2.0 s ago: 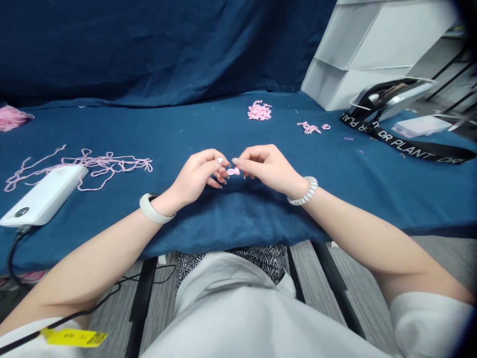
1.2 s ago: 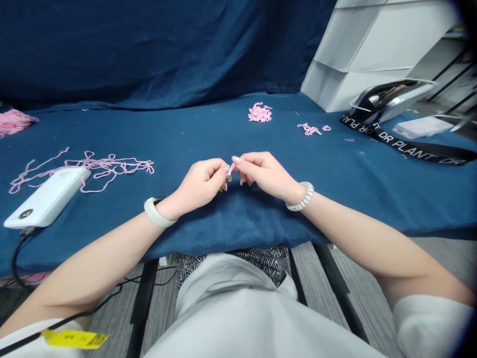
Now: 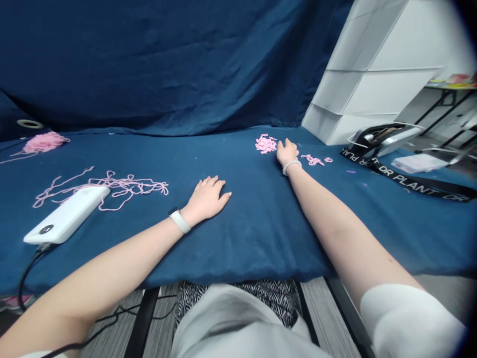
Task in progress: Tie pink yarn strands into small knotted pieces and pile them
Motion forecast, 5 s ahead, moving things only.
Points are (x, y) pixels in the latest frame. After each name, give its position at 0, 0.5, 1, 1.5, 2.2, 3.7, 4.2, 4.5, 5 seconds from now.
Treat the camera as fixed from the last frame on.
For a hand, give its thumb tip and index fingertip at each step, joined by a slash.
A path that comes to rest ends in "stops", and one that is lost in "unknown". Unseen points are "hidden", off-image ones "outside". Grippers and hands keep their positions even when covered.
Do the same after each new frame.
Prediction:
pink yarn strand: hidden hidden hidden (199, 181) (211, 188) (232, 155) (234, 152) (232, 168) (241, 202)
left hand: (229, 194)/(224, 183) (180, 182)/(177, 178) unknown
right hand: (278, 143)/(283, 140) (275, 152)/(285, 143) (274, 154)/(283, 142) (259, 152)/(260, 129) (213, 187)/(207, 175) (268, 127)/(260, 126) (280, 125)/(278, 126) (272, 139)/(268, 144) (249, 178)/(244, 187)

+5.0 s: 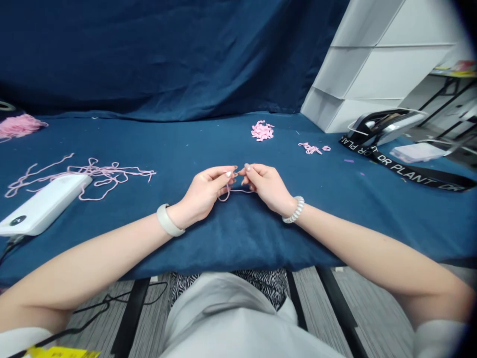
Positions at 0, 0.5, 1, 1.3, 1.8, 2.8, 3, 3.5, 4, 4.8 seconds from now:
pink yarn strand: (234, 191) (231, 191) (232, 192) (233, 193) (236, 191) (238, 199) (239, 201) (238, 210) (240, 210) (258, 176)
left hand: (236, 173)/(236, 169) (233, 176)/(231, 179) (236, 181)/(235, 179) (236, 179)/(235, 181) (240, 185)/(241, 185) (242, 186)/(239, 191) (246, 190)/(243, 197) (250, 203)/(244, 213) (247, 199)/(247, 205) (246, 196)/(245, 196)
right hand: (242, 165)/(237, 175) (236, 178)/(237, 166) (237, 176)/(237, 168) (236, 175)/(234, 169) (236, 187)/(232, 163) (238, 177)/(232, 174) (237, 183)/(235, 185) (234, 190)/(231, 200) (234, 190)/(234, 195) (282, 128)/(284, 141)

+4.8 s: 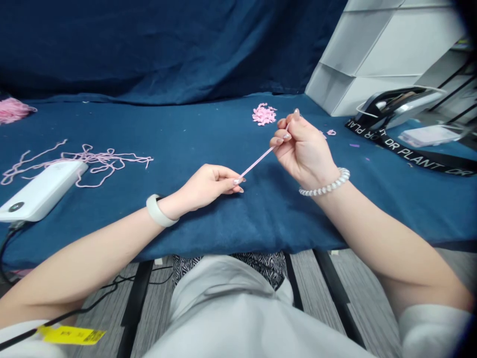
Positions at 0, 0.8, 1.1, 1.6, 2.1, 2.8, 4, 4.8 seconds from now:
pink yarn strand: (258, 161) (244, 177) (237, 177) (238, 173) (235, 178) (234, 180) (238, 168) (232, 178)
left hand: (246, 182)/(244, 182) (243, 176)/(243, 185) (241, 166)/(239, 166) (242, 168)/(238, 165) (240, 168)/(235, 175) (243, 169)/(235, 175) (241, 171)/(228, 177) (241, 165)/(236, 178)
right hand: (285, 108)/(287, 122) (238, 159)/(243, 167) (243, 150)/(247, 163) (243, 155)/(244, 164) (240, 161)/(242, 169) (241, 164)/(241, 171) (242, 161)/(235, 161) (238, 167)/(239, 169)

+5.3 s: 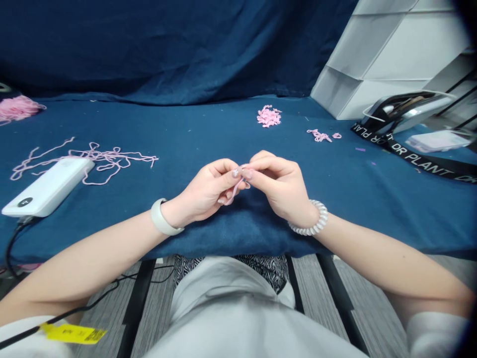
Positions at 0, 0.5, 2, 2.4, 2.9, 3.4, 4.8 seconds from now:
left hand: (249, 171)/(237, 179) (248, 170)/(236, 177) (248, 171)/(240, 182) (248, 168)/(238, 179) (247, 171)/(237, 183) (240, 162)/(241, 174) (254, 187)/(248, 190)
right hand: (242, 175)/(242, 174) (241, 178)/(243, 178) (238, 175)/(237, 176) (237, 174)/(234, 171) (238, 175)/(236, 178) (241, 165)/(240, 171) (242, 182)/(234, 183)

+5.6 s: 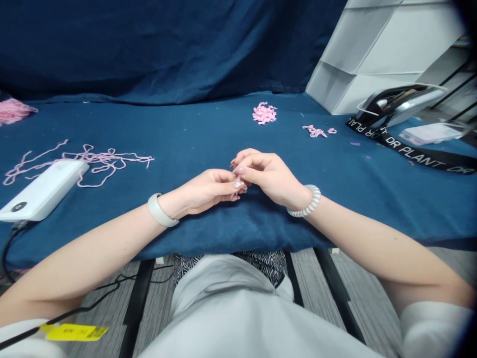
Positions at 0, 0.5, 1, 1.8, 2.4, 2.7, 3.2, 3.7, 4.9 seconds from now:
pink yarn strand: (238, 184) (236, 181) (241, 168) (241, 183) (236, 162) (227, 157) (237, 168) (238, 181) (241, 182)
left hand: (246, 188)/(243, 188) (246, 179)/(242, 185) (242, 176)/(243, 179) (239, 191)/(239, 197) (240, 173)/(237, 171) (232, 165)/(231, 160) (238, 166)/(235, 167) (244, 183)/(241, 181) (247, 185)/(234, 187)
right hand: (233, 172)/(236, 176) (236, 165)/(238, 171) (245, 152)/(246, 160) (235, 163)/(241, 170) (237, 162)/(242, 168) (233, 165)/(239, 170) (237, 162)/(241, 168) (233, 176)/(236, 177) (233, 172)/(244, 187)

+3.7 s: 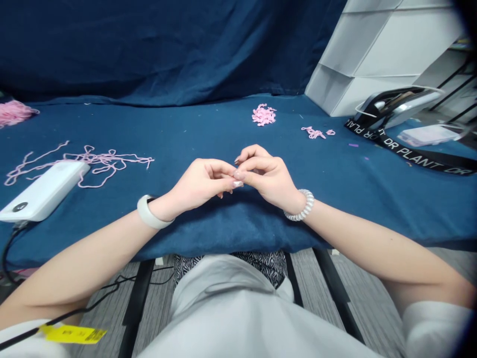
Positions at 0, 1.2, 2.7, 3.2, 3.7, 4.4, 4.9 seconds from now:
pink yarn strand: (237, 182) (240, 183) (234, 183) (237, 191) (236, 195) (231, 211) (227, 210)
left hand: (243, 184)/(240, 181) (246, 186)/(233, 187) (242, 179)/(227, 180) (242, 190)/(232, 190) (245, 189)/(234, 192) (232, 159)/(234, 180) (242, 173)/(236, 191)
right hand: (232, 176)/(235, 178) (232, 173)/(243, 188) (240, 186)/(243, 189) (239, 193)/(243, 193) (238, 196)/(242, 195) (234, 211)/(232, 215) (232, 210)/(230, 217)

